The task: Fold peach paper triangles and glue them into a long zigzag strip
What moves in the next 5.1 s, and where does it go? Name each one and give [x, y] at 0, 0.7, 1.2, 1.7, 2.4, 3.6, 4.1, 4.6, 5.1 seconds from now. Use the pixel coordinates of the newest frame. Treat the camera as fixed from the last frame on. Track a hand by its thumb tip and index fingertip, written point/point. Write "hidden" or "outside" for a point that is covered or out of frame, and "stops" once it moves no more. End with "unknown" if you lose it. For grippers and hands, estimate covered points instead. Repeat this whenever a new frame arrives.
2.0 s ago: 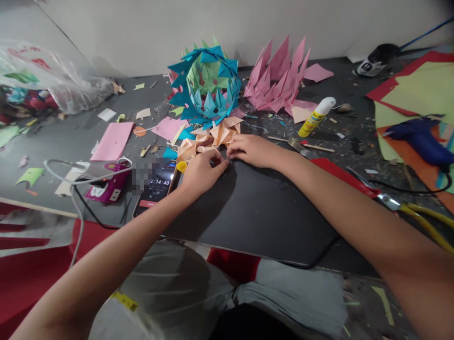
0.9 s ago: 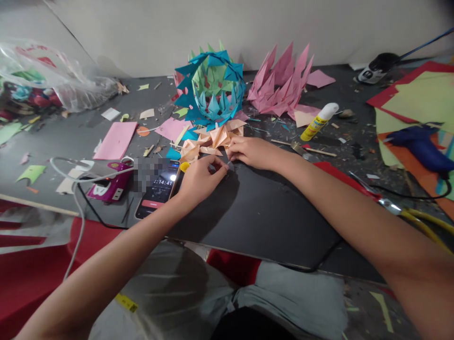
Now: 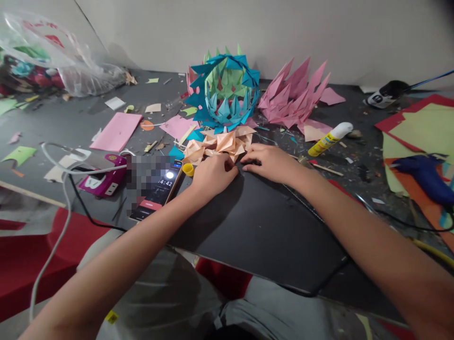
left hand: [234, 169]/[232, 171] [231, 174]/[227, 177] [226, 183]/[221, 186] [214, 189]/[209, 193] [217, 190]/[223, 188] unknown
right hand: [244, 166]/[239, 164] [241, 170]/[237, 172] [239, 177]/[234, 175] [235, 182]/[229, 180] [248, 185]/[243, 179] [274, 184]/[273, 197] unknown

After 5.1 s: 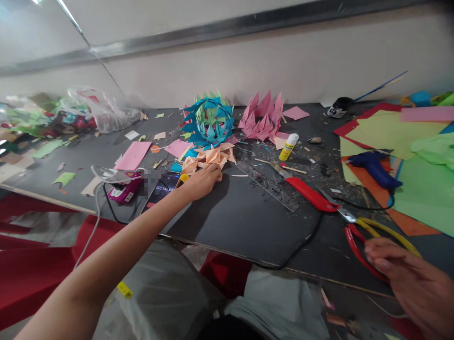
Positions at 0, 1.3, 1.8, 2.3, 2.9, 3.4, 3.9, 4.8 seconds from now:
yellow glue stick: [288, 147] [288, 147] [288, 147] [288, 147] [282, 145] [219, 185] [215, 189] [224, 169]
left hand: [214, 178]/[218, 181] [214, 197]/[223, 183] [215, 195]/[220, 194] [205, 189]/[209, 196] [216, 201]/[223, 190] [198, 192]/[206, 178] [193, 196]/[204, 179] [194, 195]/[205, 180]

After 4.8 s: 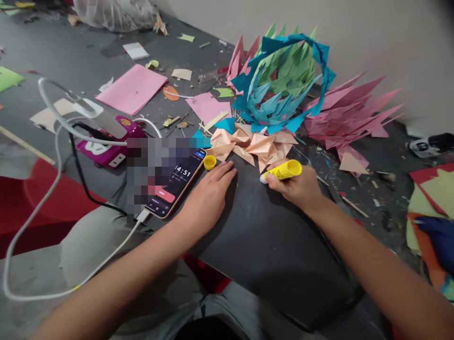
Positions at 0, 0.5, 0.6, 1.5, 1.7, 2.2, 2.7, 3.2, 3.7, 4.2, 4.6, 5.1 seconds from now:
yellow glue stick: [282, 172] [285, 196] [291, 174] [306, 228] [311, 202] [319, 222] [347, 228] [331, 253] [350, 259] [315, 242] [270, 226] [262, 201]
small wooden stick: hidden hidden hidden [280, 206] [283, 190] [290, 218] [306, 222] [294, 242] [243, 182] [228, 182] stops
left hand: [216, 188]/[238, 172] [216, 189]/[237, 172] [216, 189]/[237, 172] [218, 187]/[238, 172] [217, 187]/[237, 172] [218, 186]/[239, 173] [279, 232]/[292, 203] [297, 270]/[314, 253] [249, 200]/[263, 191] [284, 255]/[292, 260] [216, 185]/[229, 176] [219, 190]/[227, 189]
right hand: [266, 177]/[267, 177] [268, 198]/[270, 197] [274, 180]/[276, 180] [288, 221]/[287, 219] [291, 202]/[291, 203] [302, 222]/[302, 224] [340, 203]/[327, 218] [322, 218]/[309, 233] [346, 228]/[326, 237] [324, 218]/[299, 222] [262, 225]/[261, 214] [262, 200]/[252, 194]

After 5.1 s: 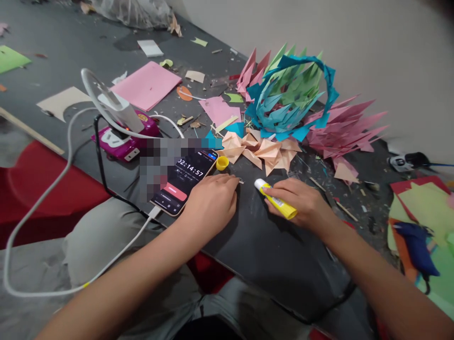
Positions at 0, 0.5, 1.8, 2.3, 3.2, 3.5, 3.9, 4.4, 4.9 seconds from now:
yellow glue stick: [275, 199] [312, 176] [281, 186] [362, 260] [380, 302] [374, 300] [365, 278] [366, 278] [371, 331]
yellow glue stick cap: [222, 163] [222, 163] [222, 163] [222, 163] [262, 192] [278, 203] [342, 335] [333, 335] [332, 321]
left hand: [232, 188]/[238, 188] [232, 189]/[237, 188] [230, 188]/[236, 187] [235, 194]/[241, 179] [226, 159]/[229, 159] [272, 207]/[275, 197] [312, 285]/[320, 278] outside/[327, 309] outside/[322, 294]
right hand: [271, 200]/[262, 194] [284, 184]/[291, 182] [278, 189]/[273, 182] [340, 255]/[342, 242] [390, 311]/[367, 286] [371, 305]/[362, 282] [364, 289]/[356, 268] [366, 282]/[359, 265] [381, 338]/[367, 316]

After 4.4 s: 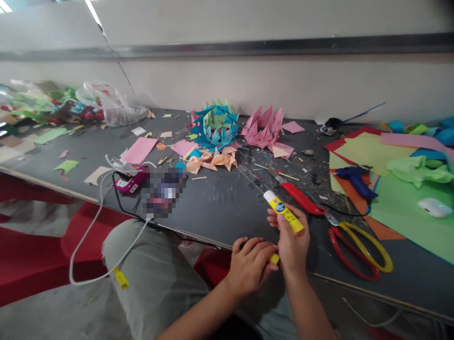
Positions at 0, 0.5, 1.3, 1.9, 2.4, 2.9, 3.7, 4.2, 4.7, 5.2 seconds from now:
yellow glue stick: [284, 212] [278, 237] [255, 240] [267, 171] [267, 161] [257, 218] [255, 221] [266, 215] [270, 217] [243, 222]
yellow glue stick cap: [275, 259] [244, 234] [234, 235] [193, 187] stops
folded peach paper triangle: hidden hidden hidden hidden [191, 162] [233, 214] [235, 224] [238, 229] [238, 229] [235, 227]
left hand: [276, 264]/[276, 247] [250, 241]/[245, 226] [234, 236]/[232, 224] [190, 151]/[188, 157] [192, 165]/[191, 165] [239, 212]/[235, 216] [227, 223]/[228, 214] [236, 233]/[238, 234] [234, 231]/[236, 234] [236, 235]/[236, 238]
right hand: [279, 213]/[283, 207] [282, 238]/[280, 232] [267, 247]/[257, 230] [260, 179]/[268, 174] [264, 171]/[266, 165] [248, 223]/[252, 222] [241, 227]/[247, 227] [262, 219]/[267, 211] [268, 221]/[271, 214] [243, 230]/[239, 214]

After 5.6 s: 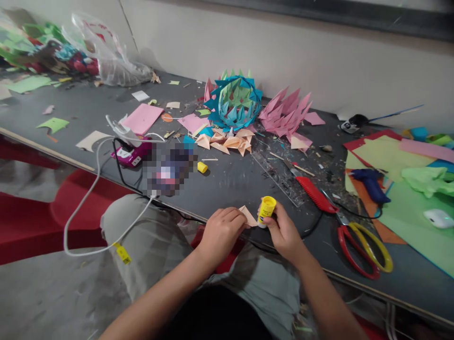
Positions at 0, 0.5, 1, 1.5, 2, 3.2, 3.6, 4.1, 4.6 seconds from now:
yellow glue stick: [266, 212] [264, 208] [260, 212] [273, 173] hidden [267, 161] stops
folded peach paper triangle: hidden hidden hidden hidden hidden [220, 163] [263, 212] [261, 214] [260, 215]
right hand: [263, 215]/[259, 202] [263, 211]/[261, 199] [260, 217]/[255, 203] [280, 174]/[270, 168] [259, 163]/[260, 171] [227, 160]/[222, 160] [276, 215]/[267, 214] [270, 217]/[260, 218] [267, 218]/[258, 220]

